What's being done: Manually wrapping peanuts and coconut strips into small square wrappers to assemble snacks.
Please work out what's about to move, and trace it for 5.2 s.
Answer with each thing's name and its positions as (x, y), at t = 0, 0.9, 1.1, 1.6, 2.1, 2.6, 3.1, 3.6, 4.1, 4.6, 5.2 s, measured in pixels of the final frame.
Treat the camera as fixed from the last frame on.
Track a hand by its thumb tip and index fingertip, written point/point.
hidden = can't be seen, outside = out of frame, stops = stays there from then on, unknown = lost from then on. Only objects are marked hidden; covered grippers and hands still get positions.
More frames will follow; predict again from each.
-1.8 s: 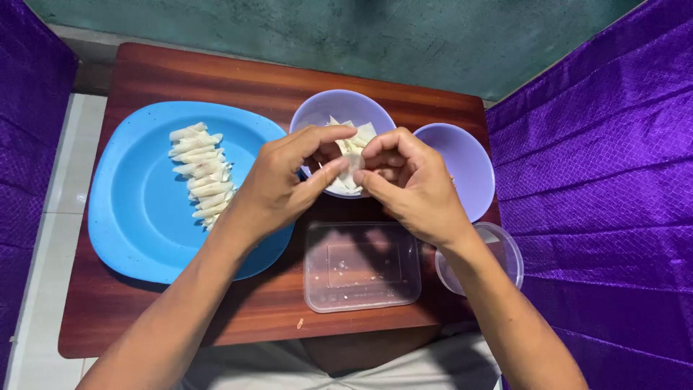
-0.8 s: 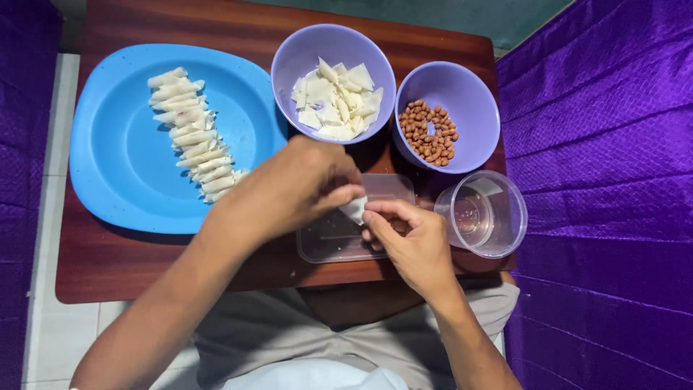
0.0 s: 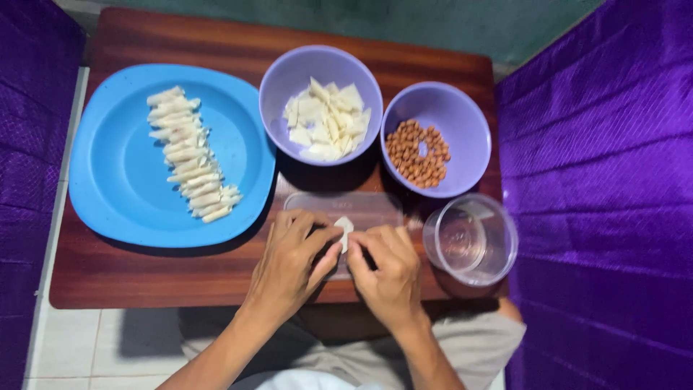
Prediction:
small white wrapper piece: (343, 231) (342, 222) (345, 231) (338, 244) stops
brown peanut: hidden hidden hidden hidden hidden (414, 180) (346, 254) (341, 248) hidden hidden hidden
left hand: (336, 249)/(339, 233) (337, 240)/(337, 228) (339, 246)/(339, 232) (371, 208)/(393, 179) (388, 169)/(392, 170) (385, 176)/(391, 173) (326, 262)/(329, 248) (338, 260)/(337, 250) (336, 263)/(337, 251) (333, 260)/(337, 252) (336, 256)/(335, 253)
right hand: (352, 246)/(351, 238) (349, 242)/(347, 231) (358, 250)/(356, 238) (428, 226)/(422, 204) (410, 183)/(411, 180) (417, 192)/(418, 183) (350, 260)/(341, 255) (346, 260)/(342, 246) (345, 256)/(344, 255) stops

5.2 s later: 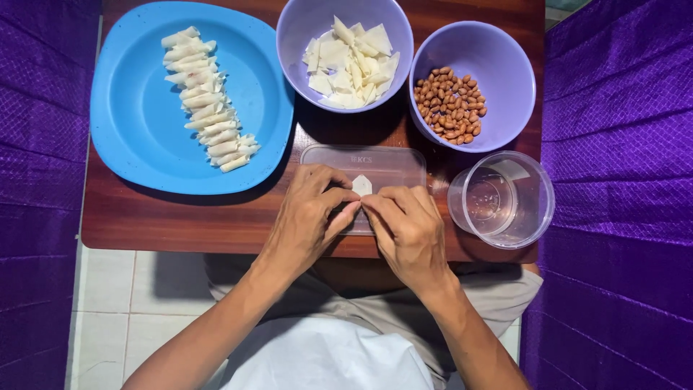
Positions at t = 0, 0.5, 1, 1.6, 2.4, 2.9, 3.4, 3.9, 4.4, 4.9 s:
small white wrapper piece: (362, 187) (362, 186) (363, 186) (364, 184) (363, 187) (365, 185) (380, 196) (374, 198) (440, 215) (453, 219)
left hand: (358, 204)/(357, 201) (359, 204)/(359, 196) (357, 201)/(359, 197) (360, 199)/(360, 194) (360, 194)/(361, 186) (362, 197)/(360, 190) (374, 206)/(383, 185) (378, 209)/(373, 203) (446, 229)/(438, 227) (456, 229)/(449, 232)
right hand: (365, 204)/(362, 202) (365, 201)/(360, 195) (365, 200)/(362, 194) (365, 193)/(364, 194) (365, 192)/(364, 191) (365, 190)/(368, 188) (386, 195)/(374, 203) (391, 205)/(374, 205) (495, 205)/(489, 222) (474, 231)/(472, 229)

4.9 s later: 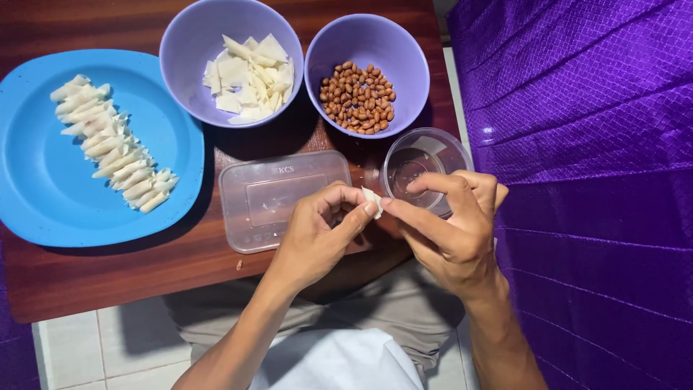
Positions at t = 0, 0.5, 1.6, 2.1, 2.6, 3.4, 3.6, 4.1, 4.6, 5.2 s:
small white wrapper piece: (372, 203) (368, 196) (382, 212) (364, 206) (332, 214) (292, 216) (274, 213) (55, 207) (62, 201) hidden
left hand: (376, 212)/(373, 216) (369, 202)/(367, 204) (378, 223)/(382, 222) (365, 220)/(362, 216) (341, 227)/(328, 222) (300, 237)/(281, 231) (276, 240)/(267, 232) (26, 222)/(37, 220) (12, 211)/(33, 212) (148, 58)/(148, 47)
right hand: (390, 209)/(383, 208) (407, 188)/(405, 182) (384, 229)/(395, 220) (385, 230)/(405, 184) (348, 238)/(371, 204) (305, 237)/(319, 181) (278, 236)/(279, 196) (66, 205)/(53, 206) (96, 208)/(74, 211) (236, 92)/(234, 83)

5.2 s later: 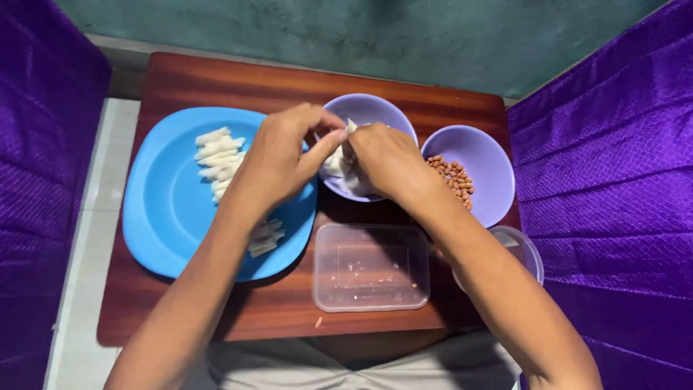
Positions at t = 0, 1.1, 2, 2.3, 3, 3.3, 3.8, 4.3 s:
square white wrapper with a small hole: hidden (360, 161) (356, 163) (359, 167) (363, 260) stops
left hand: (340, 139)/(341, 131) (347, 160)/(353, 138) (344, 180)/(368, 122) (357, 177)/(369, 127) (329, 152)/(353, 126) (323, 148)/(352, 127) (315, 145)/(346, 118) (320, 137)/(337, 114)
right hand: (358, 162)/(356, 154) (369, 163)/(366, 161) (374, 165)/(373, 120) (375, 170)/(374, 131) (402, 228)/(400, 211) (364, 177)/(365, 174) (341, 148)/(350, 151) (388, 173)/(402, 177)

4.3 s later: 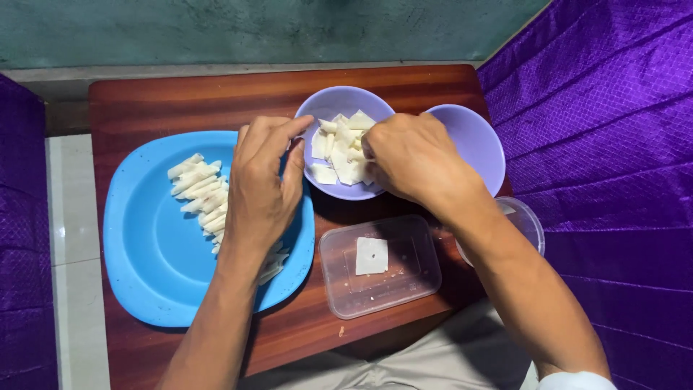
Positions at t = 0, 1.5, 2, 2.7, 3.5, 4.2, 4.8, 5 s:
square white wrapper with a small hole: (371, 256) (371, 256) (371, 256) (371, 256) (358, 260) stops
triangular white wrapper piece: hidden hidden (343, 163) (349, 167) (396, 258) (385, 252) (385, 257) (393, 249)
left hand: (302, 142)/(315, 115) (302, 153)/(315, 124) (330, 160)/(333, 159) (332, 167)/(337, 164) (364, 279)/(361, 268) (363, 269)/(361, 264) (368, 269)/(369, 258) (373, 274)/(367, 260)
right hand: (375, 162)/(389, 163) (327, 157)/(326, 157) (350, 154)/(340, 149) (363, 157)/(354, 141) (407, 243)/(394, 219) (397, 266)/(386, 252) (401, 263)/(395, 256) (400, 255)/(403, 256)

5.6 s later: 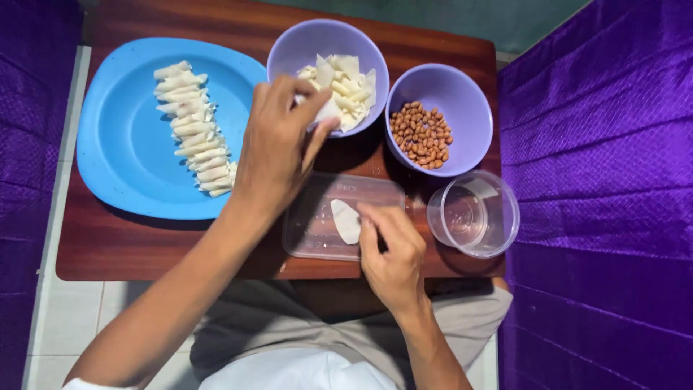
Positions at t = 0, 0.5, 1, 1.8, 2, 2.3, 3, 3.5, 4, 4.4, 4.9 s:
triangular white wrapper piece: (345, 221) (351, 196) (345, 192) (346, 219) (346, 219) (346, 219) (346, 219) (346, 219) (346, 219) (342, 214) (340, 211)
brown peanut: hidden hidden hidden hidden hidden hidden hidden (441, 150) (343, 230) (336, 231) hidden
left hand: (333, 120)/(331, 95) (327, 202)/(329, 187) (334, 210)/(334, 196) (410, 160)/(416, 158) (410, 160)/(416, 161) (411, 163)/(417, 163) (407, 165)/(419, 164) (403, 167)/(429, 151) (326, 240)/(327, 230) (329, 235)/(326, 233) (334, 234)/(332, 231)
right hand: (366, 224)/(359, 207) (355, 209)/(351, 204) (357, 209)/(351, 203) (463, 112)/(442, 99) (480, 113)/(467, 112) (439, 140)/(442, 138) (411, 139)/(428, 148) (454, 159)/(446, 147) (349, 235)/(341, 232) (341, 238)/(337, 231) (342, 233)/(339, 229)

